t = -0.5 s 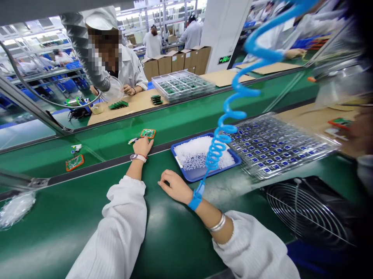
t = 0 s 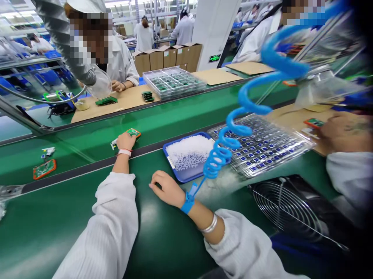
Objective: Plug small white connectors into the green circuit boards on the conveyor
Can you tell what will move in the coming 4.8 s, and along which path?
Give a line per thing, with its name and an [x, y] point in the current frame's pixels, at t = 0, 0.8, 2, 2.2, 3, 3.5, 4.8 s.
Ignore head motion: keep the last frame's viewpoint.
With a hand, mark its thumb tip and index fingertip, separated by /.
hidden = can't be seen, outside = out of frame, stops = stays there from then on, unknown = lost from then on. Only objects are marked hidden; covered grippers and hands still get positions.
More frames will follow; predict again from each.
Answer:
green circuit board in orange frame: [133, 134] [148, 186] [143, 204] [143, 203] [142, 200] [134, 204] [124, 217]
left hand: [134, 136]/[132, 140] [140, 177]/[137, 179] [149, 186]/[152, 188] [149, 186]/[152, 189] [149, 186]/[150, 181] [150, 187]/[152, 182] [157, 204]/[151, 180]
right hand: [151, 185]/[153, 188] [201, 161]/[200, 165] [153, 184]/[153, 188] [154, 184]/[154, 188] [199, 165]/[200, 170] [195, 167]/[196, 171] [174, 168]/[175, 171]

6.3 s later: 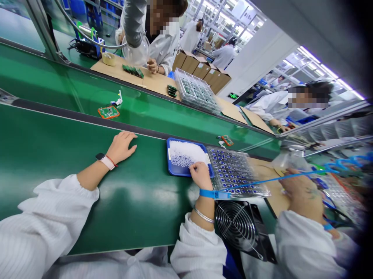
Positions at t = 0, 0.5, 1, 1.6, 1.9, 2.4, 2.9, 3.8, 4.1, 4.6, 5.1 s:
right hand: [190, 167]/[190, 170] [200, 165]/[199, 168] [197, 165]/[196, 169] [192, 167]/[191, 171] [196, 164]/[195, 167] [192, 167]/[191, 169] [192, 168]/[192, 170] [191, 164]/[188, 163] stops

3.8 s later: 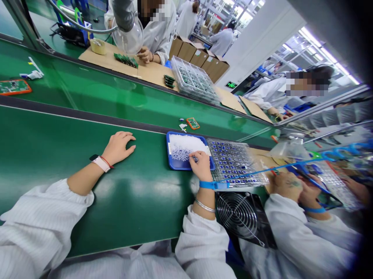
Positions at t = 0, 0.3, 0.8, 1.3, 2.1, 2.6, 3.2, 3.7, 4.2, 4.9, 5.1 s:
green circuit board in orange frame: [193, 123] [193, 123] [193, 123] [193, 123] [193, 123] [170, 113] [170, 122] [151, 153] [145, 169] stops
left hand: [135, 146]/[136, 140] [135, 146]/[135, 140] [135, 146]/[135, 140] [135, 145]/[135, 140] [143, 139]/[143, 134] [167, 119]/[160, 120] [149, 119]/[145, 120] [139, 156]/[139, 145] [144, 168]/[146, 160] [145, 159]/[145, 161] [145, 159]/[145, 160]
right hand: [191, 158]/[188, 156] [191, 157]/[188, 156] [190, 158]/[186, 154] [191, 157]/[187, 155] [197, 152]/[195, 150] [196, 149]/[193, 150] [195, 160]/[194, 162] [192, 160]/[191, 164] [150, 161]/[149, 165] [150, 160]/[149, 163] [152, 158]/[151, 161]

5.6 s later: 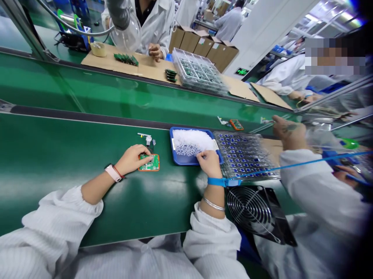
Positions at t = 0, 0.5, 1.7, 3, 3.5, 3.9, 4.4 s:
green circuit board in orange frame: [149, 163] [146, 164] [146, 166] [128, 106] [18, 88] stops
left hand: [153, 158]/[150, 157] [151, 155]/[151, 155] [150, 156]/[149, 157] [148, 125]/[149, 112] [156, 165]/[162, 154] [156, 163]/[160, 161] [156, 161]/[160, 163]
right hand: [198, 155]/[197, 159] [190, 151]/[189, 154] [155, 157]/[155, 160] [177, 145]/[170, 145] [162, 153]/[160, 160] [159, 157]/[158, 163] [159, 156]/[157, 163]

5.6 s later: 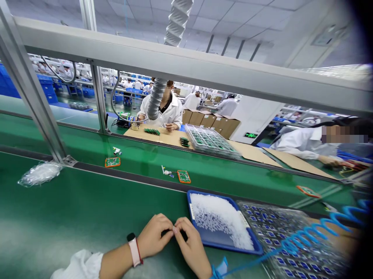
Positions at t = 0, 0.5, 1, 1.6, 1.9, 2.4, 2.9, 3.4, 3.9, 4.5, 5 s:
green circuit board in orange frame: [184, 177] [184, 177] [184, 177] [166, 172] [163, 171] [174, 211] [171, 227] [169, 230] [166, 228] [166, 227] [172, 227]
left hand: [174, 232]/[176, 237] [174, 229]/[175, 237] [175, 229]/[176, 238] [162, 174]/[158, 176] [156, 169]/[154, 173] [160, 197]/[157, 196] [163, 235]/[165, 214] [166, 228]/[166, 218] [164, 220]/[164, 223] [164, 234]/[165, 219] [168, 242]/[167, 220]
right hand: [175, 225]/[176, 236] [175, 225]/[176, 236] [175, 226]/[176, 235] [177, 227]/[177, 235] [193, 221]/[191, 225] [225, 230]/[225, 235] [225, 231]/[225, 236] [190, 222]/[188, 225] [167, 220]/[166, 225] [187, 217]/[185, 220] [216, 229]/[215, 235]

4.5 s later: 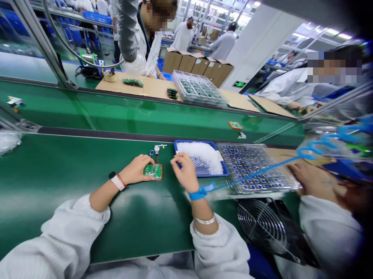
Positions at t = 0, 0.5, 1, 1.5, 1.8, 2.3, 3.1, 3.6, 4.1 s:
green circuit board in orange frame: [153, 172] [158, 171] [156, 171] [154, 172] [153, 174] [154, 174] [145, 113] [145, 124] [134, 122]
left hand: [155, 177]/[155, 166] [159, 181]/[157, 167] [159, 181]/[157, 166] [155, 165]/[154, 167] [156, 166]/[156, 168] [156, 166]/[156, 168] [148, 116]/[142, 112] [150, 130]/[148, 123] [160, 156]/[163, 146]
right hand: [175, 161]/[173, 164] [198, 166]/[197, 169] [198, 166]/[196, 169] [179, 160]/[177, 163] [160, 166]/[159, 169] [160, 167]/[159, 170] [170, 157]/[165, 160] [164, 158]/[164, 164] [161, 146]/[154, 143]

